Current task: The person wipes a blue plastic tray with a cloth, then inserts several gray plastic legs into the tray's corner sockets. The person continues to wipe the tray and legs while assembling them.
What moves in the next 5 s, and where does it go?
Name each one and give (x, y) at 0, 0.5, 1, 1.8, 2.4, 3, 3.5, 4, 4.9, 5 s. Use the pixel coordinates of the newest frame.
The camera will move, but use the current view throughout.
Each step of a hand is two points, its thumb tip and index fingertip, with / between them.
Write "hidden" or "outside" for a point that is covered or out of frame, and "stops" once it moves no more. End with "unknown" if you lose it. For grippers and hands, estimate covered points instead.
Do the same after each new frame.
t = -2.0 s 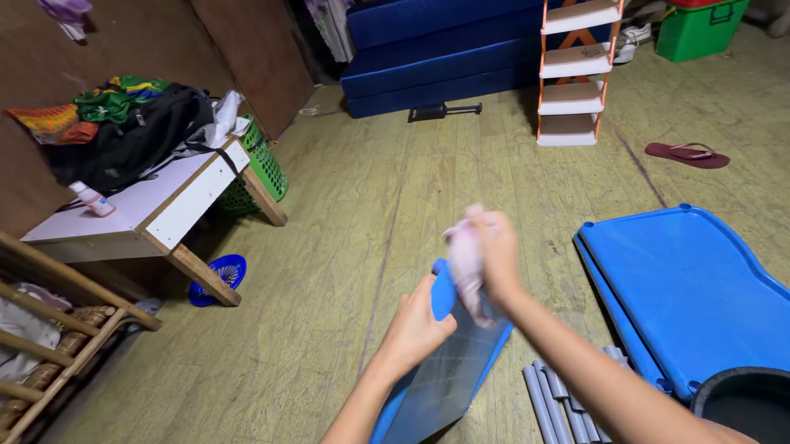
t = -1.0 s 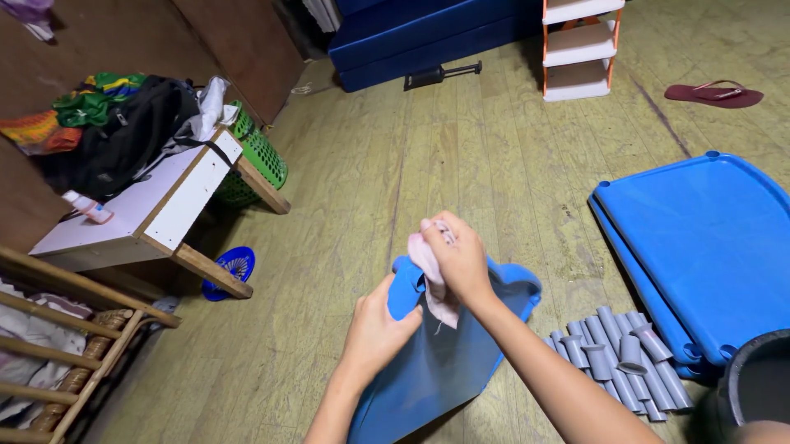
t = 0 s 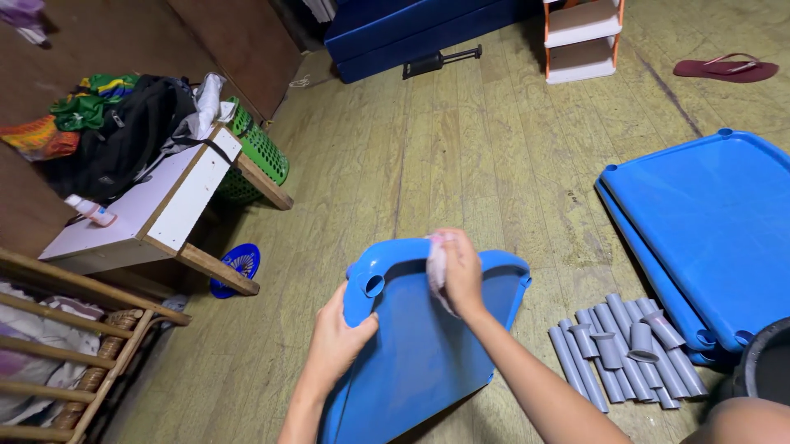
blue plastic tray: (420, 339) (433, 334) (415, 353) (421, 336) (431, 346) (426, 351) (431, 367) (432, 352) (429, 348) (430, 346)
pale pink cloth: (437, 271) (410, 261) (443, 302) (379, 352) (439, 275) (423, 281) (440, 259) (471, 267) (441, 303) (428, 317)
left hand: (376, 314)/(368, 277) (379, 268)/(381, 272) (365, 294)/(372, 300) (358, 268)/(363, 279) (405, 279)/(398, 279) (405, 296)/(390, 278) (420, 311)/(406, 295) (396, 330)/(385, 308) (401, 368)/(391, 313) (404, 368)/(392, 339)
right hand: (449, 237)/(439, 235) (406, 284)/(424, 255) (447, 272)/(440, 278) (371, 388)/(373, 359) (441, 285)/(446, 260) (424, 284)/(433, 260) (448, 272)/(448, 253) (479, 249)/(468, 250) (428, 275)/(445, 294) (412, 282)/(436, 300)

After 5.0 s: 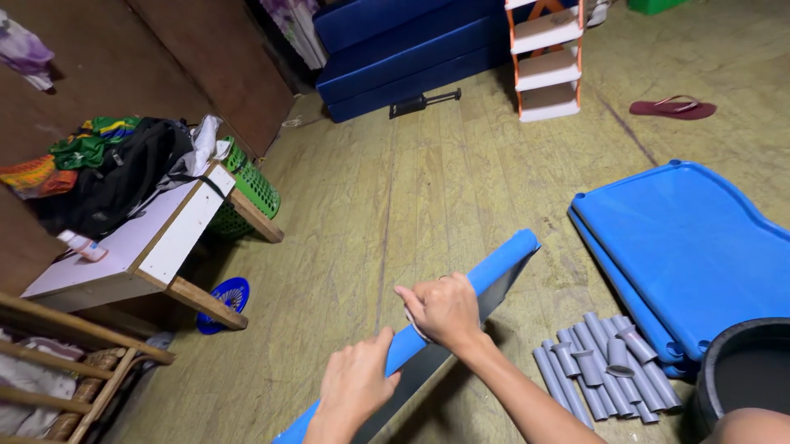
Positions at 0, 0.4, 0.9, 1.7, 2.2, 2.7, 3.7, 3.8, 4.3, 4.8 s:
blue plastic tray: (420, 352) (437, 313) (456, 301) (448, 277) (437, 287) (359, 251) (434, 260) (445, 260) (427, 262) (427, 266)
pale pink cloth: (416, 323) (476, 220) (462, 223) (541, 198) (477, 254) (539, 257) (420, 242) (401, 272) (373, 271) (389, 266)
left hand: (396, 376)/(383, 348) (390, 378)/(385, 336) (400, 375)/(392, 340) (386, 339)/(339, 314) (372, 291)/(400, 281) (378, 308)/(378, 295) (367, 288)/(372, 267) (361, 288)/(370, 263) (346, 311)/(356, 279) (383, 313)/(378, 278)
right hand: (401, 290)/(423, 308) (475, 193)/(481, 212) (465, 225)/(470, 232) (563, 132)/(545, 166) (479, 201)/(475, 232) (521, 199)/(502, 215) (422, 256)/(430, 219) (391, 297)/(383, 257) (398, 297)/(385, 276) (392, 296)/(380, 267)

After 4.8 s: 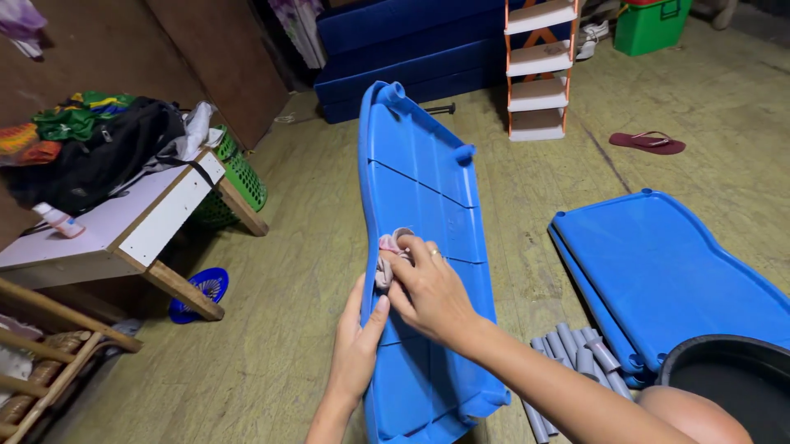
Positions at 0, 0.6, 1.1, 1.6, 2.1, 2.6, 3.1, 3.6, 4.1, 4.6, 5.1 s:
blue plastic tray: (426, 259) (440, 268) (436, 269) (432, 283) (438, 287) (429, 261) (400, 243) (390, 249) (402, 263) (413, 281) (439, 287)
pale pink cloth: (391, 257) (406, 265) (412, 271) (409, 269) (412, 264) (396, 241) (376, 252) (378, 246) (372, 283) (380, 288) (423, 278)
left hand: (383, 300)/(378, 268) (401, 292)/(397, 265) (408, 292)/(402, 269) (406, 287)/(400, 263) (410, 290)/(402, 264) (389, 264)/(384, 232) (366, 252)/(376, 239) (365, 255)/(372, 244) (367, 269)/(376, 264) (373, 278)/(384, 278) (394, 293)/(396, 286)
right hand: (392, 285)/(383, 256) (406, 284)/(402, 272) (418, 287)/(403, 271) (419, 283)/(402, 264) (426, 281)/(405, 258) (415, 261)/(386, 233) (387, 276)/(366, 255) (384, 254)/(373, 242) (376, 293)/(368, 284) (377, 295)/(372, 287) (425, 285)/(422, 272)

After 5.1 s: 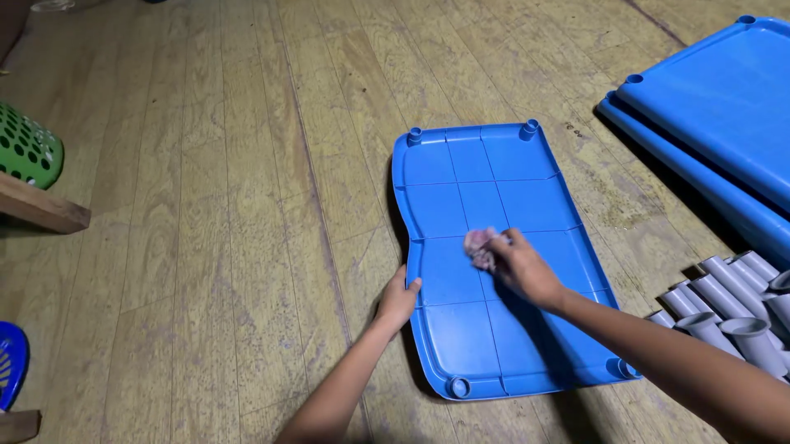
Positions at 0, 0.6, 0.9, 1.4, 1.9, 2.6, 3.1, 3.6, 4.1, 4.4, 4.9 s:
blue plastic tray: (500, 253) (499, 263) (498, 262) (496, 262) (501, 259) (499, 258) (499, 258) (496, 259) (496, 259) (504, 251) (512, 234)
pale pink cloth: (484, 249) (500, 260) (486, 260) (468, 266) (451, 252) (437, 293) (443, 323) (434, 347) (431, 345) (448, 332) (481, 331)
left hand: (418, 278)/(414, 263) (435, 300)/(405, 252) (449, 338)/(420, 263) (446, 339)/(419, 264) (447, 337)/(422, 264) (425, 341)/(410, 259) (423, 345)/(410, 261) (412, 318)/(413, 277) (405, 315)/(412, 274) (413, 293)/(421, 265) (419, 281)/(426, 266)
right hand: (491, 263)/(479, 239) (494, 275)/(498, 266) (491, 273)/(490, 262) (475, 283)/(465, 268) (451, 267)/(445, 258) (445, 318)/(426, 307) (442, 347)/(429, 333) (448, 375)/(418, 363) (432, 378)/(419, 372) (468, 362)/(433, 329) (479, 376)/(461, 344)

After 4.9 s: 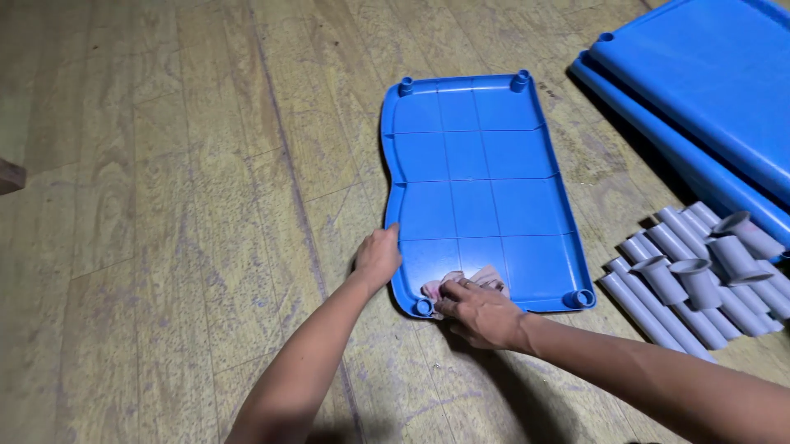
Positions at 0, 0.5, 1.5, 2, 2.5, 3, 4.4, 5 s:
blue plastic tray: (478, 194) (485, 198) (468, 201) (446, 79) outside (534, 10) (450, 132) (476, 135)
pale pink cloth: (454, 290) (469, 293) (509, 292) (415, 110) outside outside (329, 190) outside
left hand: (389, 249)/(394, 234) (396, 258)/(395, 226) (388, 261)/(377, 224) (304, 81)/(267, 77) outside outside outside (455, 134)/outside
right hand: (456, 332)/(436, 304) (459, 320)/(442, 306) (513, 320)/(485, 293) (429, 151)/(425, 122) outside outside (322, 235)/(329, 183) outside

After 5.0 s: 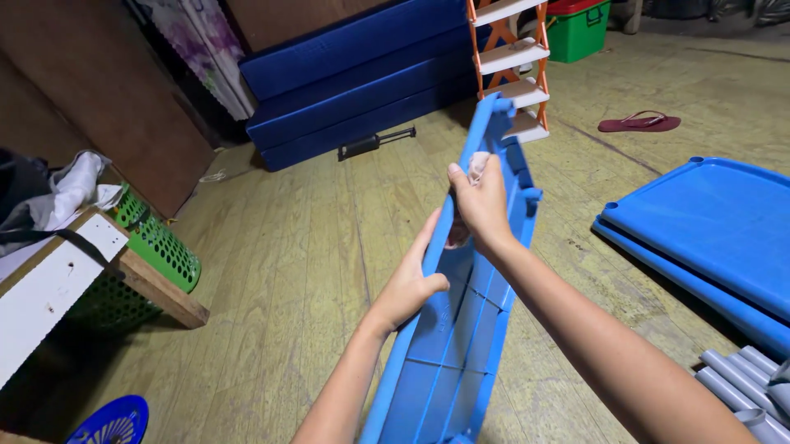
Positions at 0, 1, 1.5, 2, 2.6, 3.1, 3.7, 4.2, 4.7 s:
blue plastic tray: (467, 284) (450, 280) (442, 271) (433, 285) (421, 286) (411, 284) (469, 296) (464, 286) (449, 298)
pale pink cloth: (476, 173) (395, 216) (418, 213) (376, 301) (363, 301) (372, 284) (472, 211) (384, 225) (390, 210)
left hand: (447, 283)/(442, 205) (380, 228)/(381, 198) (381, 230)/(375, 197) (357, 223)/(358, 199) (345, 216)/(350, 198) (316, 214)/(338, 202) (458, 282)/(419, 193) (355, 194)/(381, 194) (358, 205)/(375, 191)
right hand: (453, 167)/(468, 167) (403, 245)/(388, 214) (422, 232)/(412, 210) (373, 328)/(358, 294) (368, 324)/(368, 303) (355, 303)/(377, 287) (456, 184)/(465, 185) (390, 259)/(377, 223) (390, 231)/(377, 209)

